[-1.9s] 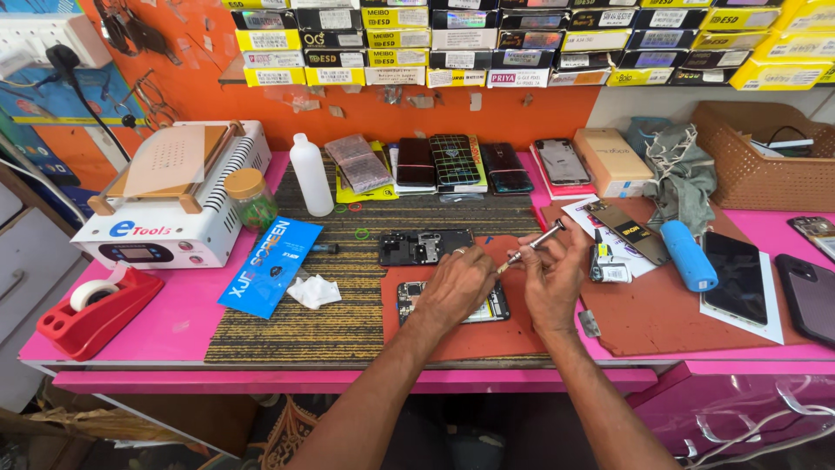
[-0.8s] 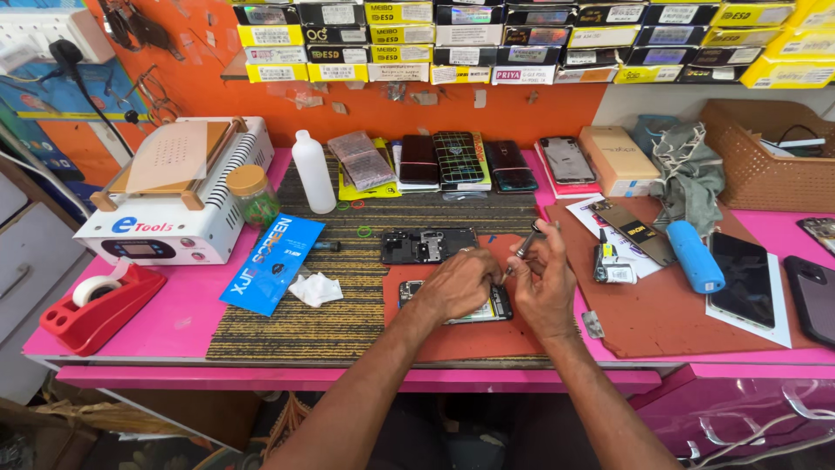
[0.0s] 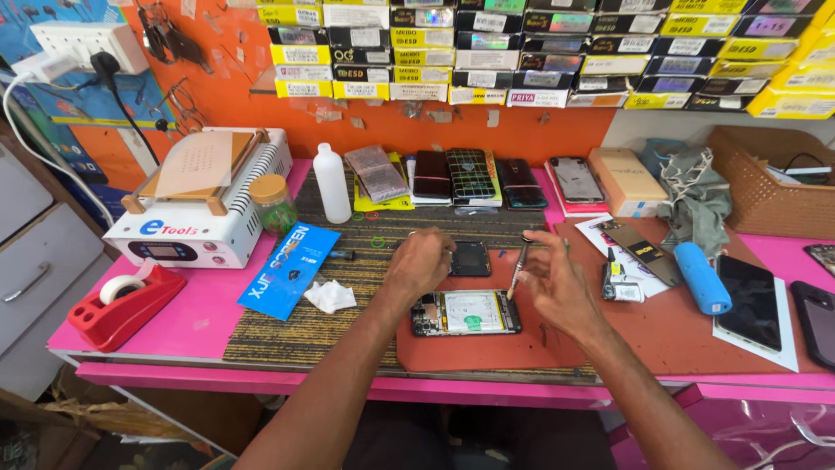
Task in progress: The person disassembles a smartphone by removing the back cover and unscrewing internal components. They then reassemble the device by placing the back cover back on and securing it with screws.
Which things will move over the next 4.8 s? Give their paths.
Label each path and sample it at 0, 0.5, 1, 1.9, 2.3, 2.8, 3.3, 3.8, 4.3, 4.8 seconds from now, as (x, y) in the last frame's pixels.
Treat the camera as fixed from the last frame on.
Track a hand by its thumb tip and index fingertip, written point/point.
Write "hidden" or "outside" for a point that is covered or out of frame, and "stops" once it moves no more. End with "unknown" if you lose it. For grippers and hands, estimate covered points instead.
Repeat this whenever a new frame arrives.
left hand: (444, 253)/(452, 249) (450, 263)/(451, 262) (477, 262)/(467, 260) (497, 290)/(491, 287) (496, 292)/(492, 292) (494, 286)/(494, 287) (500, 285)/(497, 287) (474, 297)/(505, 291) stops
right hand: (514, 274)/(528, 232) (507, 276)/(525, 234) (503, 276)/(519, 233) (517, 257)/(550, 218) (510, 270)/(538, 221) (520, 269)/(558, 223) (522, 263)/(561, 221) (518, 269)/(534, 226) (511, 274)/(532, 231) (510, 272)/(534, 232)

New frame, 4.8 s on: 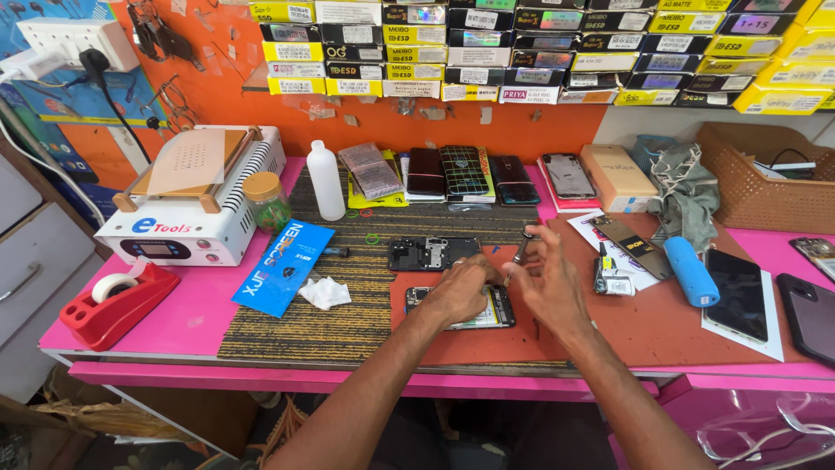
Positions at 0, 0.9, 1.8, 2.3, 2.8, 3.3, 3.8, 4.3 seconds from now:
left hand: (471, 292)/(502, 283) (442, 253)/(445, 248) (425, 258)/(426, 245) (433, 250)/(432, 248) (445, 250)/(438, 244) (442, 246)/(441, 247) (497, 282)/(492, 280) (507, 292)/(499, 290)
right hand: (509, 266)/(533, 226) (510, 258)/(529, 221) (504, 263)/(520, 224) (512, 261)/(529, 223) (520, 256)/(545, 219) (519, 254)/(546, 218) (529, 250)/(563, 215) (522, 260)/(555, 219)

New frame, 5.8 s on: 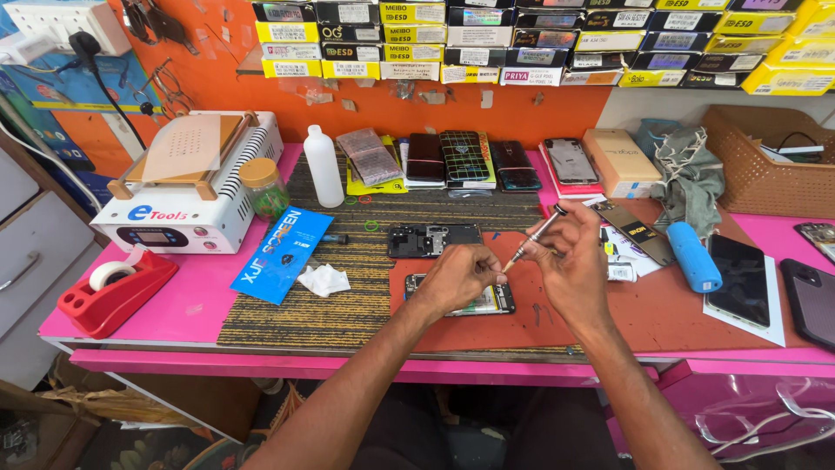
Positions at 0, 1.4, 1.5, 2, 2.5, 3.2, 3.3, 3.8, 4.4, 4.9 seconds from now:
silver precision screwdriver: (531, 239) (506, 239) (505, 239) stops
left hand: (505, 280)/(495, 278) (463, 277)/(486, 270) (464, 276)/(487, 269) (461, 275)/(485, 266) (456, 272)/(478, 265) (449, 251)/(454, 247) (457, 255)/(462, 253) (466, 273)/(474, 266) (447, 238)/(432, 229) (442, 240)/(426, 219)
right hand: (526, 246)/(560, 203) (502, 248)/(520, 208) (503, 248)/(519, 208) (497, 250)/(517, 212) (494, 243)/(510, 206) stops

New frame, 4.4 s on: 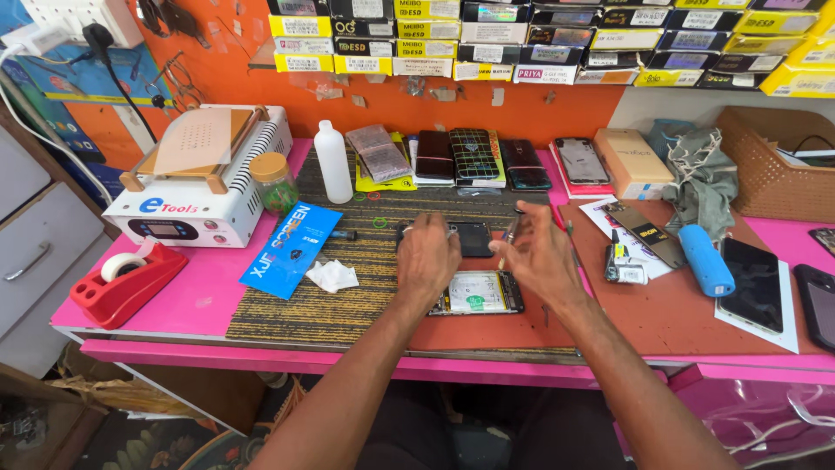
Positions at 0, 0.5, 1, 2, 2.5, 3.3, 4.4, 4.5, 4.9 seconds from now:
silver precision screwdriver: (511, 234) (509, 240) (507, 238) (541, 233) (541, 235) (540, 257) (543, 278) (544, 278) (533, 271)
left hand: (456, 238)/(442, 229) (451, 239)/(436, 218) (439, 226)/(440, 216) (441, 247)/(438, 246) (501, 265)/(499, 261) (519, 295)/(505, 292) (504, 307)/(512, 304) (503, 306)/(512, 304) (484, 275)/(495, 268)
right hand: (497, 242)/(522, 204) (501, 242)/(521, 208) (498, 246)/(514, 209) (534, 233)/(571, 205) (539, 237)/(574, 206) (534, 262)/(566, 222) (540, 285)/(562, 250) (539, 286)/(562, 250) (520, 288)/(545, 244)

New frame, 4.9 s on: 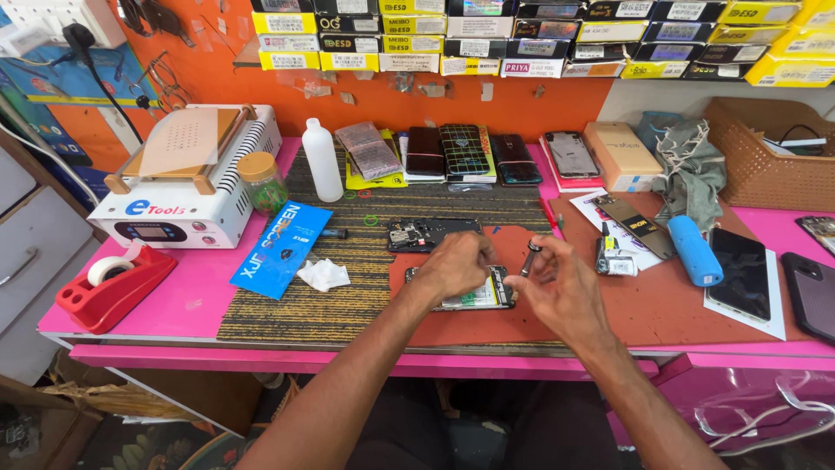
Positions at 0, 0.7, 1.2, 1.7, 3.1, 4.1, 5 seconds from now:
silver precision screwdriver: (527, 264) (528, 260) (527, 260) (527, 261) (541, 238) (533, 255) (527, 254)
left hand: (479, 269)/(490, 262) (476, 268)/(478, 261) (452, 244)/(458, 242) (437, 235)/(441, 230) (504, 273)/(497, 268) (498, 293)/(507, 286) (441, 237)/(443, 231)
right hand: (515, 281)/(538, 236) (514, 273)/(539, 231) (518, 270)/(539, 233) (517, 271)/(540, 232) (538, 239)/(572, 208) (523, 267)/(549, 224) (518, 264)/(541, 224)

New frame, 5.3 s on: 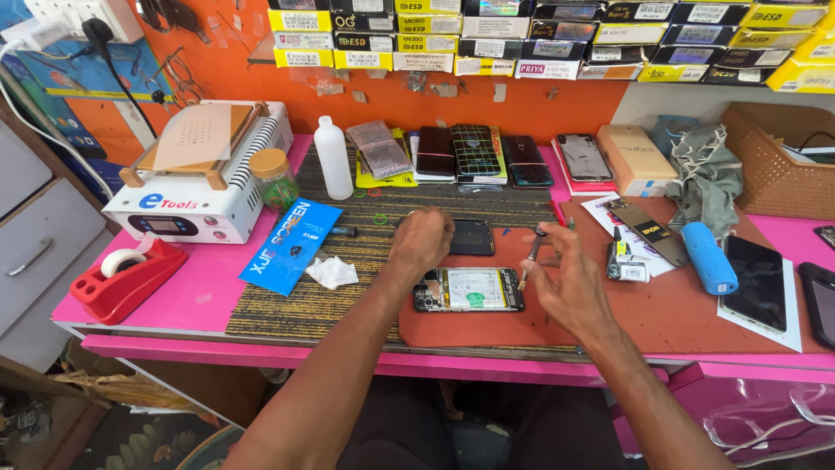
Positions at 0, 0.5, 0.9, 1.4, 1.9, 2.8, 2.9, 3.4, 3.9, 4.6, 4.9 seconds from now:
left hand: (444, 234)/(449, 230) (464, 231)/(461, 231) (479, 230)/(467, 233) (489, 276)/(487, 270) (501, 287)/(491, 280) (476, 312)/(497, 299) (475, 313)/(496, 301) (474, 298)/(490, 276) (468, 288)/(482, 269) stops
right hand: (521, 263)/(546, 224) (518, 264)/(541, 225) (522, 263)/(544, 224) (525, 263)/(543, 225) (530, 252)/(565, 218) (520, 281)/(539, 242) (519, 282)/(538, 244) (510, 280)/(540, 239) (504, 276)/(530, 237) stops

